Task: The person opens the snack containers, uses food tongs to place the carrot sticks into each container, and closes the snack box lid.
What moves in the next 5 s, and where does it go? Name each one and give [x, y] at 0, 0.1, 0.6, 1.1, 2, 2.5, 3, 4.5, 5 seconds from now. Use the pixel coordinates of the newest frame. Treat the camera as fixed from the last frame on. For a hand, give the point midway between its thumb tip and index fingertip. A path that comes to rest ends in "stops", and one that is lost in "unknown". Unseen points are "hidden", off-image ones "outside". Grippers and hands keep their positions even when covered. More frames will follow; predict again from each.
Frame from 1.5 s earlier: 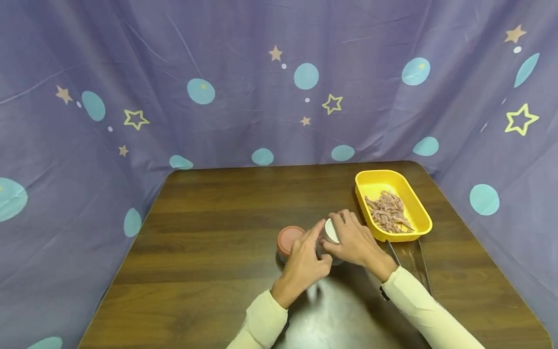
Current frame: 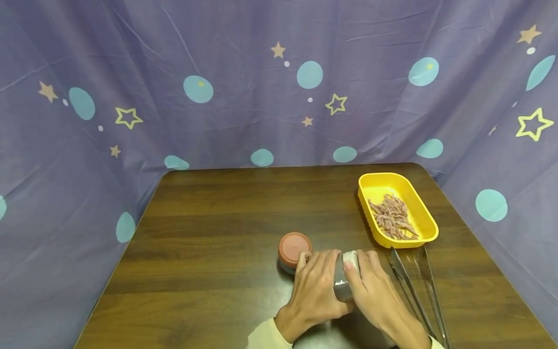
white round lid: [350, 266] [350, 266] [353, 311] [352, 276] [355, 303] [351, 280] [378, 268] [353, 325] [355, 324]
larger clear jar: [339, 278] [338, 278] [330, 308] [337, 286] [331, 301] [336, 288] [341, 284] stops
left hand: [341, 276] [341, 278] [341, 307] [336, 282] [337, 304] [339, 288] stops
right hand: [342, 259] [342, 262] [340, 302] [342, 266] [338, 302] [338, 273] [363, 262] [334, 313] [337, 311]

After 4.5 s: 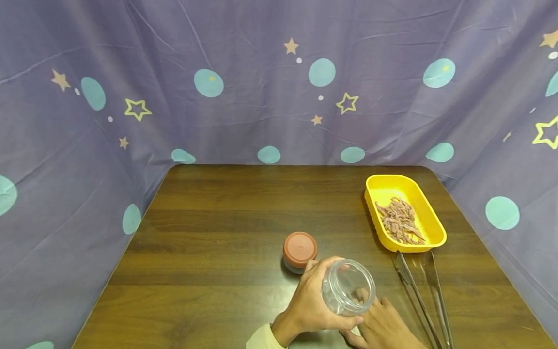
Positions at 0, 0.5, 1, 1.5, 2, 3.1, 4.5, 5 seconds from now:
larger clear jar: [347, 288] [346, 290] [348, 291] [346, 289] [342, 284] [347, 282] [361, 233] [358, 234]
left hand: [346, 290] [345, 292] [347, 292] [343, 290] [338, 282] [341, 282] [326, 282] [322, 284]
right hand: [337, 314] [341, 312] [375, 274] [341, 282] [329, 279] [333, 279] [357, 223] [351, 225]

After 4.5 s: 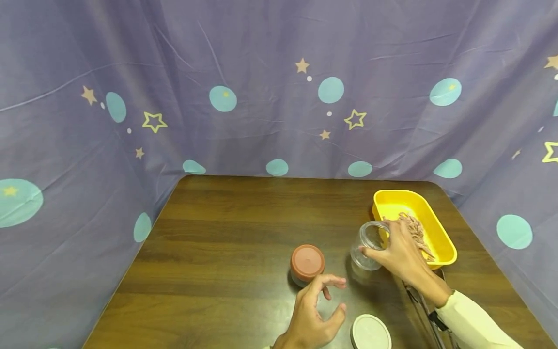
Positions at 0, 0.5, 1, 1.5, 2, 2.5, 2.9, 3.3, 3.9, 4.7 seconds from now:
reddish-brown round lid: [308, 261] [308, 261] [308, 261] [308, 261] [308, 261] [308, 261] [308, 261] [302, 261] [303, 260] [322, 273]
smaller clear jar: [303, 277] [303, 277] [303, 277] [303, 277] [303, 277] [303, 277] [303, 277] hidden hidden [312, 290]
left hand: [335, 294] [332, 295] [332, 296] [327, 294] [315, 286] [298, 277] [294, 277] [295, 281] [296, 280] [315, 281]
right hand: [366, 236] [360, 238] [358, 239] [365, 234] [321, 285] [314, 270] [304, 262] [288, 264] [290, 264] [308, 270]

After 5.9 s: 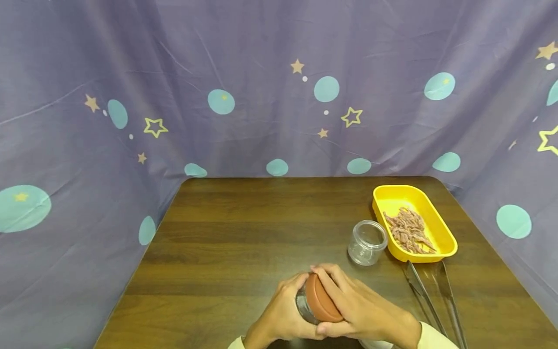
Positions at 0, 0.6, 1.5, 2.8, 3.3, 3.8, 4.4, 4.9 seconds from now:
reddish-brown round lid: [323, 298] [320, 288] [338, 286] [321, 335] [321, 335] [323, 330] stops
smaller clear jar: [306, 303] [305, 295] [299, 289] [303, 294] [305, 294] [303, 293] [300, 284] [301, 284]
left hand: [320, 300] [316, 290] [303, 285] [307, 290] [308, 290] [306, 289] [303, 282] [303, 280]
right hand: [307, 296] [305, 285] [324, 288] [311, 329] [311, 330] [323, 271] [288, 281] [288, 282]

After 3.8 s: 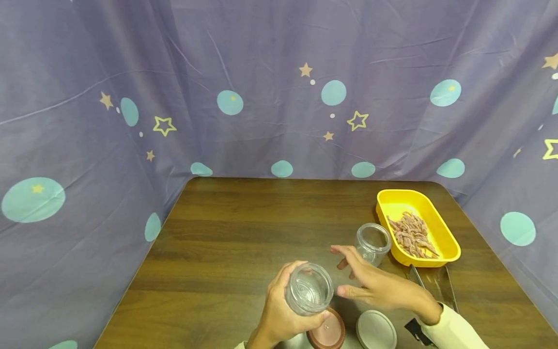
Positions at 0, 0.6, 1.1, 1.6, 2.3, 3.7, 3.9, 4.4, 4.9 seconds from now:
smaller clear jar: [309, 290] [305, 282] [306, 281] [306, 274] [316, 246] [314, 258] [317, 250] stops
left hand: [311, 287] [308, 281] [308, 279] [306, 274] [297, 272] [296, 273] [311, 276] [334, 243] [365, 231]
right hand: [328, 270] [293, 279] [293, 280] [293, 274] [305, 240] [306, 257] [309, 272] [368, 267] [427, 280]

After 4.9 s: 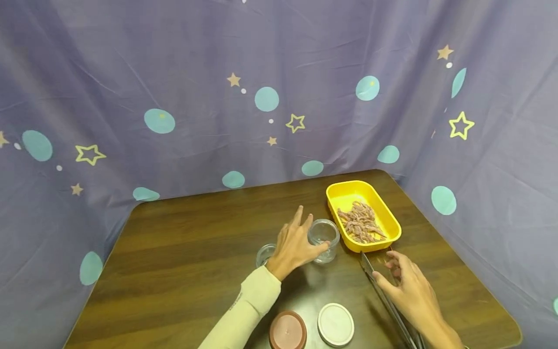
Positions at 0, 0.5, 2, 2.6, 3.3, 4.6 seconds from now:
metal food tongs: [395, 305] [398, 300] [417, 273] [394, 243] [378, 237] [375, 237]
right hand: [374, 264] [381, 272] [401, 248] [377, 226] [358, 230] [359, 226]

